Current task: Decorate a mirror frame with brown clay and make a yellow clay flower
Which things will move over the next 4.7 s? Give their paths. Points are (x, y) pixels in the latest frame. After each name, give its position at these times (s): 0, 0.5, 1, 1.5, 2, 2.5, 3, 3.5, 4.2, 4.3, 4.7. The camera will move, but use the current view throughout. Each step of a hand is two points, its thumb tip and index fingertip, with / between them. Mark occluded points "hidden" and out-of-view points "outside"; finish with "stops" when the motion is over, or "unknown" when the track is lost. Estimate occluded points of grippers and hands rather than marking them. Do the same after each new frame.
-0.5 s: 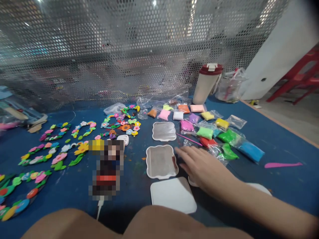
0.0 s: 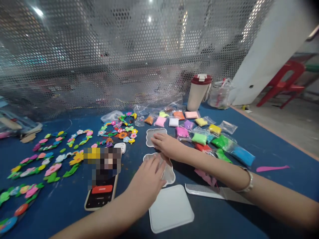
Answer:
white scalloped mirror: (160, 169) (156, 163) stops
bag of light green clay: (199, 138) (190, 140) (180, 141) (161, 163) (170, 151) (186, 134) stops
bag of black clay: (189, 159) (189, 159) (189, 159) (189, 159) (189, 159) (183, 157) (173, 168) (165, 164) (156, 164) (157, 164) (161, 171)
left hand: (164, 178)/(167, 163) (159, 180)/(155, 158) (162, 185)/(152, 162) (164, 164)/(165, 167) (160, 167)/(160, 165) (156, 183)/(158, 183) (166, 171)/(164, 179) (161, 164)/(159, 174) (169, 187)/(159, 192) (172, 189)/(159, 192) (171, 185)/(161, 195)
right hand: (155, 147)/(152, 143) (189, 137)/(188, 131) (180, 144)/(176, 134) (159, 178)/(156, 154) (173, 145)/(178, 142) (191, 157)/(184, 148) (181, 180)/(178, 168) (168, 178)/(166, 153) (160, 177)/(166, 187) (159, 176)/(164, 188) (162, 181)/(173, 195)

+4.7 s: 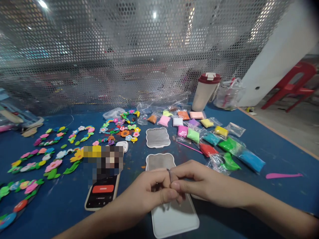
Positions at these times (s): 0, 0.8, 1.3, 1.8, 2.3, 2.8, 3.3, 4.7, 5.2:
bag of black clay: (169, 176) (165, 163) (172, 177) (168, 168) (170, 189) (168, 197) (170, 166) (165, 166) (176, 158)
left hand: (180, 192)/(168, 202) (165, 181)/(166, 191) (171, 193)/(164, 206) (168, 188)/(166, 194) (179, 199)/(159, 203) (175, 192)/(155, 199) (164, 164)/(158, 178) (173, 187)/(164, 192) (167, 166)/(164, 165)
right hand: (170, 187)/(182, 203) (172, 178)/(176, 192) (178, 191)/(196, 203) (163, 178)/(177, 193) (171, 190)/(182, 211) (169, 196)/(189, 218) (165, 171)/(166, 152) (173, 189)/(175, 200) (184, 165)/(189, 174)

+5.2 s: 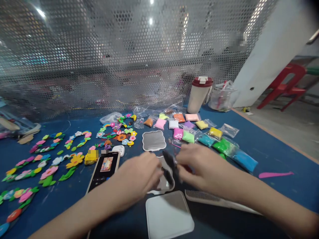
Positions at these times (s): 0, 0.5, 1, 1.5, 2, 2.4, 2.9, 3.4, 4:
bag of black clay: (169, 161) (188, 154) (186, 157) stops
bag of brown clay: (149, 122) (154, 132) (160, 143) (155, 161) (161, 161) (160, 163) (160, 152) (164, 145) (167, 153)
left hand: (161, 168)/(158, 168) (159, 122)/(157, 118) (158, 142)/(162, 145) (163, 160)/(161, 164) (172, 167)/(162, 173) (169, 169)/(170, 177) (157, 151)/(155, 168) (153, 148)/(148, 149) (158, 161)/(160, 151)
right hand: (176, 168)/(181, 176) (192, 160)/(192, 160) (169, 135)/(172, 140) (165, 156)/(171, 161) (162, 157)/(171, 162) (157, 161)/(168, 167) (165, 155)/(181, 167) (167, 145)/(164, 135) (166, 148)/(167, 147)

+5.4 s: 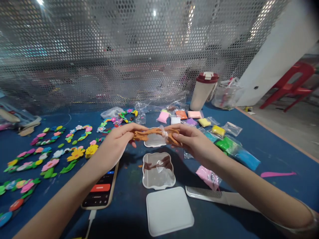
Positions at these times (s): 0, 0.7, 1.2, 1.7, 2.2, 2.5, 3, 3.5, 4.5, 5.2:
bag of brown clay: (171, 136) (163, 149) (160, 164) (173, 126) (169, 137) (169, 136) (165, 142) (166, 148) (160, 165) (168, 159)
lump of brown clay: (142, 135) (145, 153) (146, 157) (142, 136) (141, 142) (144, 143) (146, 148) (146, 147) hidden (153, 143)
left hand: (137, 131)/(146, 128) (155, 150)/(147, 162) (161, 166)/(154, 171) (142, 129)/(152, 130) (148, 133)/(146, 142) (150, 139)/(152, 138) (161, 148)/(158, 150) (159, 146)/(155, 155) (163, 147)/(159, 159) (157, 146)/(154, 136)
right hand: (170, 134)/(165, 130) (162, 158)/(157, 140) (160, 175)/(157, 163) (173, 125)/(168, 130) (164, 144)/(166, 138) (165, 142)/(164, 137) (161, 150)/(167, 144) (158, 160)/(162, 142) (164, 172)/(163, 178) (164, 150)/(159, 146)

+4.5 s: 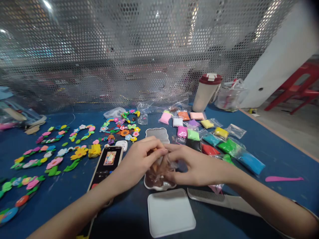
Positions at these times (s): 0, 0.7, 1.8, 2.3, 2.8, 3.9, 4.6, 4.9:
bag of brown clay: (162, 166) (170, 160) (162, 178) stops
lump of brown clay: hidden (155, 144) (146, 144) (148, 150) (150, 153) (151, 148) (157, 154) (159, 150)
left hand: (165, 149)/(161, 160) (159, 147)/(156, 137) (150, 138)/(157, 140) (153, 138)/(155, 151) (158, 144)/(154, 153) (157, 147)/(159, 147) (165, 160)/(160, 159) (164, 154)/(161, 159)
right hand: (167, 174)/(165, 179) (166, 152)/(162, 147) (172, 135)/(172, 138) (169, 142)/(165, 142) (176, 143)/(171, 146) (165, 147)/(161, 145) (163, 154)/(167, 159) (167, 144)/(174, 147)

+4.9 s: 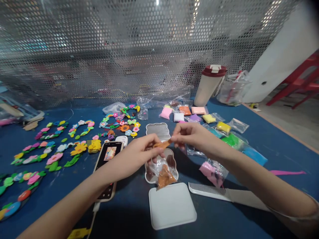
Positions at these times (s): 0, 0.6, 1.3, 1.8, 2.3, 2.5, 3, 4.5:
bag of brown clay: (163, 173) (163, 173) (163, 173) (163, 172) (159, 161) (159, 159) (164, 157) (161, 153)
lump of brown clay: (160, 145) (152, 142) (144, 139) (151, 155) hidden hidden hidden (146, 149)
left hand: (166, 149)/(163, 154) (163, 142)/(161, 151) (148, 134)/(154, 132) (155, 160)/(155, 159) (151, 146)/(152, 149) (152, 146)/(155, 147) (155, 147)/(161, 150) (160, 147)/(153, 161)
right hand: (169, 139)/(176, 142) (164, 145)/(158, 139) (170, 133)/(171, 139) (163, 145)/(167, 143) (169, 137)/(172, 137) (171, 134)/(170, 131) (168, 147)/(165, 150) (165, 147)/(171, 153)

